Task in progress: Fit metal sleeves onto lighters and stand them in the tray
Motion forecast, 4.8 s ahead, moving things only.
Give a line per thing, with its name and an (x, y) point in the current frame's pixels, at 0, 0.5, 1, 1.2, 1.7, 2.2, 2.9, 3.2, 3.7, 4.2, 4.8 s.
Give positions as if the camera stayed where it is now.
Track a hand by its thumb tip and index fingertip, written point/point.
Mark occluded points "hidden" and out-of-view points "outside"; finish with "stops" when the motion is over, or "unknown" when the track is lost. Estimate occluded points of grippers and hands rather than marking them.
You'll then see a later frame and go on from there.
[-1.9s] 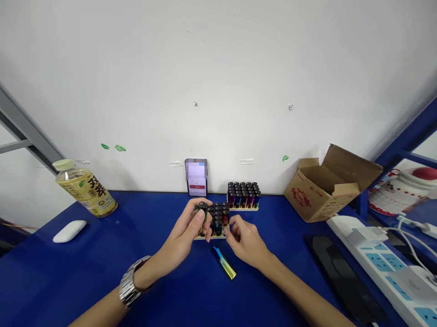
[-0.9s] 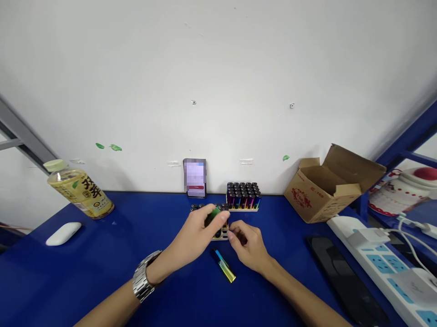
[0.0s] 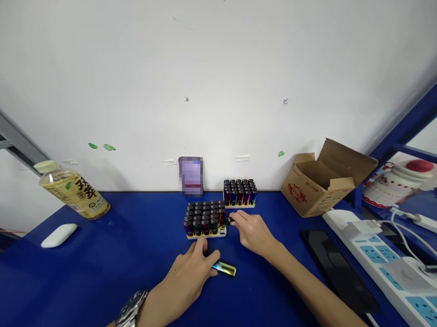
white tray of lighters: (206, 221) (206, 221) (206, 221) (206, 221) (206, 221) (206, 221) (206, 221) (206, 221) (203, 223) (215, 211) (248, 192)
white tray of lighters: (240, 193) (240, 193) (240, 193) (240, 193) (240, 193) (240, 193) (240, 193) (240, 193) (240, 193) (266, 236) (246, 238)
blue and gold lighter: (223, 268) (218, 252) (216, 224) (214, 231) (214, 228) (220, 242) (222, 224) hidden hidden hidden hidden
left hand: (209, 264)/(215, 261) (217, 251)/(212, 247) (222, 220)/(215, 239) (222, 231)/(208, 243) (221, 228)/(210, 241) (234, 253)/(223, 231) (185, 169)/(180, 173) (187, 177)/(187, 181) (203, 238)/(189, 199) (218, 221)/(206, 197) (250, 205)/(239, 179)
right hand: (235, 220)/(228, 221) (225, 221)/(232, 235) (227, 223)/(232, 236) (226, 224)/(232, 236) (227, 226)/(232, 238) (229, 241)/(230, 245) (232, 224)/(231, 223) (222, 229)/(221, 225) (239, 198)/(247, 178) (269, 248)/(269, 216) (246, 254)/(252, 222)

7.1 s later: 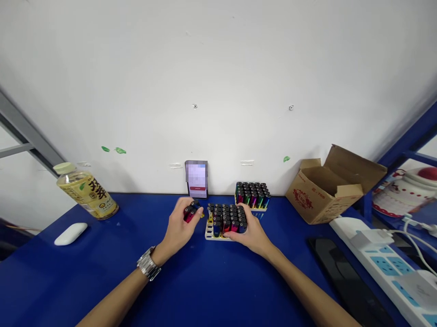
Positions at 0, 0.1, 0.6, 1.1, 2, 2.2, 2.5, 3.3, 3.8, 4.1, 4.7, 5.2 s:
bunch of rainbow lighters: (192, 212) (190, 212) (203, 216) (202, 213) (190, 222) (191, 223) (192, 220) (195, 214) stops
bunch of rainbow lighters: hidden hidden hidden hidden hidden hidden hidden hidden (211, 227) (198, 216) (200, 206) (209, 214)
left hand: (201, 210)/(199, 207) (200, 209)/(196, 207) (212, 212)/(209, 211) (214, 213)/(210, 213) (186, 212)/(179, 211) (187, 216)/(180, 207) (194, 221)/(193, 206) (213, 225)/(211, 224) (217, 223)/(213, 220) (208, 214)/(202, 213) (208, 202)/(206, 204) (220, 216)/(215, 203)

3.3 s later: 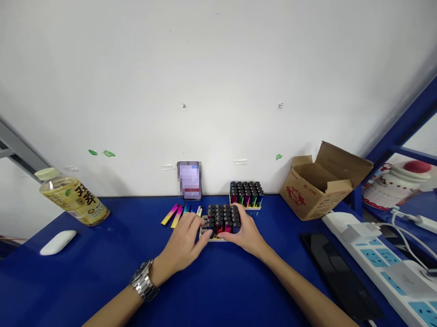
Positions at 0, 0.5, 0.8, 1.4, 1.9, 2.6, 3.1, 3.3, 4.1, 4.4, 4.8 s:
bunch of rainbow lighters: hidden (204, 228) (191, 217) (192, 208) (202, 215) (171, 240) (170, 246) (165, 247) (163, 244) (166, 243) (161, 241)
left hand: (206, 226)/(204, 225) (210, 224)/(206, 221) (201, 215)/(194, 214) (199, 203)/(198, 205) (213, 217)/(208, 204) (189, 238)/(179, 236) (182, 241)/(172, 237) (176, 237)/(165, 240) (158, 230)/(157, 219) (161, 223)/(164, 219) (220, 233)/(218, 226)

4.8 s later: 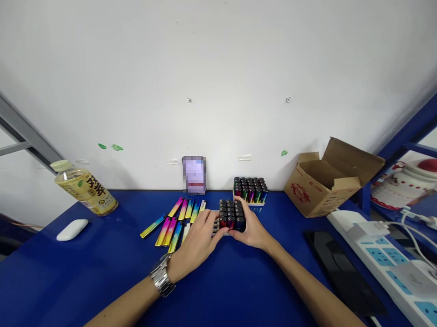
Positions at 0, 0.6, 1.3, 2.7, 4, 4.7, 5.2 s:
bunch of rainbow lighters: hidden (220, 220) (209, 208) (201, 234) (212, 204) (219, 205) hidden
left hand: (224, 226)/(222, 220) (224, 220)/(224, 217) (220, 204)/(216, 205) (213, 225)/(201, 232) (219, 188)/(216, 193) (227, 199)/(223, 200) (243, 201)/(243, 202)
right hand: (230, 231)/(232, 197) (231, 231)/(231, 201) (230, 231)/(231, 203) (247, 228)/(241, 204) (246, 227)/(241, 205) (244, 226)/(240, 204) (247, 226)/(244, 202)

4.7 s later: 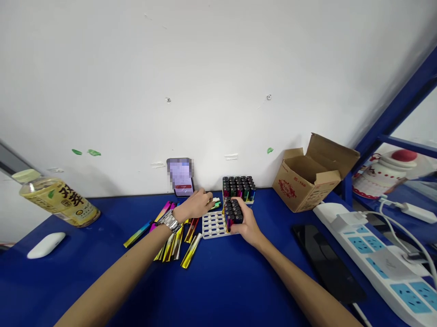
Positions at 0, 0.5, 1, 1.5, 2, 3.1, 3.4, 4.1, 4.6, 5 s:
bunch of rainbow lighters: hidden hidden hidden (217, 225) (211, 218) (209, 208) (166, 216) (157, 221) stops
left hand: (215, 200)/(212, 202) (230, 202)/(231, 203) (230, 220)/(222, 218) (225, 217)/(223, 221) (224, 217)/(215, 214) (224, 208)/(220, 208) (188, 218)/(171, 225) (178, 216)/(162, 222) (171, 210)/(162, 218) (167, 211)/(161, 217)

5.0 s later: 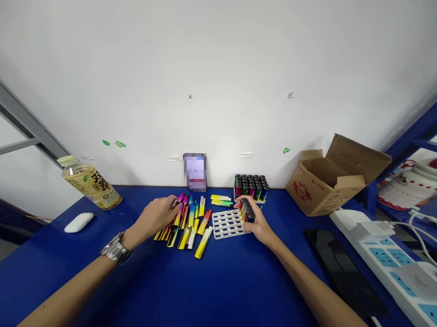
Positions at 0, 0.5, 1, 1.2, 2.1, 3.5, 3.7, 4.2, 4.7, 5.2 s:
white tray of lighters: (231, 222) (230, 221) (229, 222) (227, 222) (235, 236) (230, 235) stops
bunch of rainbow lighters: (171, 208) (166, 208) (166, 209) (154, 220) stops
bunch of rainbow lighters: hidden hidden hidden hidden hidden (216, 220) (229, 230) (214, 220) (215, 221) (207, 214)
red and gold lighters: hidden hidden hidden hidden (255, 240) (256, 235) (256, 234) (264, 240) (237, 219) (227, 212)
left hand: (181, 202)/(176, 207) (174, 199)/(169, 204) (174, 195)/(175, 196) (190, 203)/(193, 204) (225, 230)/(245, 232) (231, 225)/(228, 220) (243, 234)/(238, 235) (219, 214)/(211, 220) (217, 212)/(210, 215) (208, 202)/(205, 204)
right hand: (247, 228)/(238, 201) (247, 228)/(238, 201) (244, 226)/(239, 202) (242, 223)/(240, 204) (248, 245)/(247, 237) (249, 235)/(254, 240) (249, 234)/(250, 239) (263, 246)/(269, 252) (230, 218)/(245, 222) (226, 201)/(231, 207)

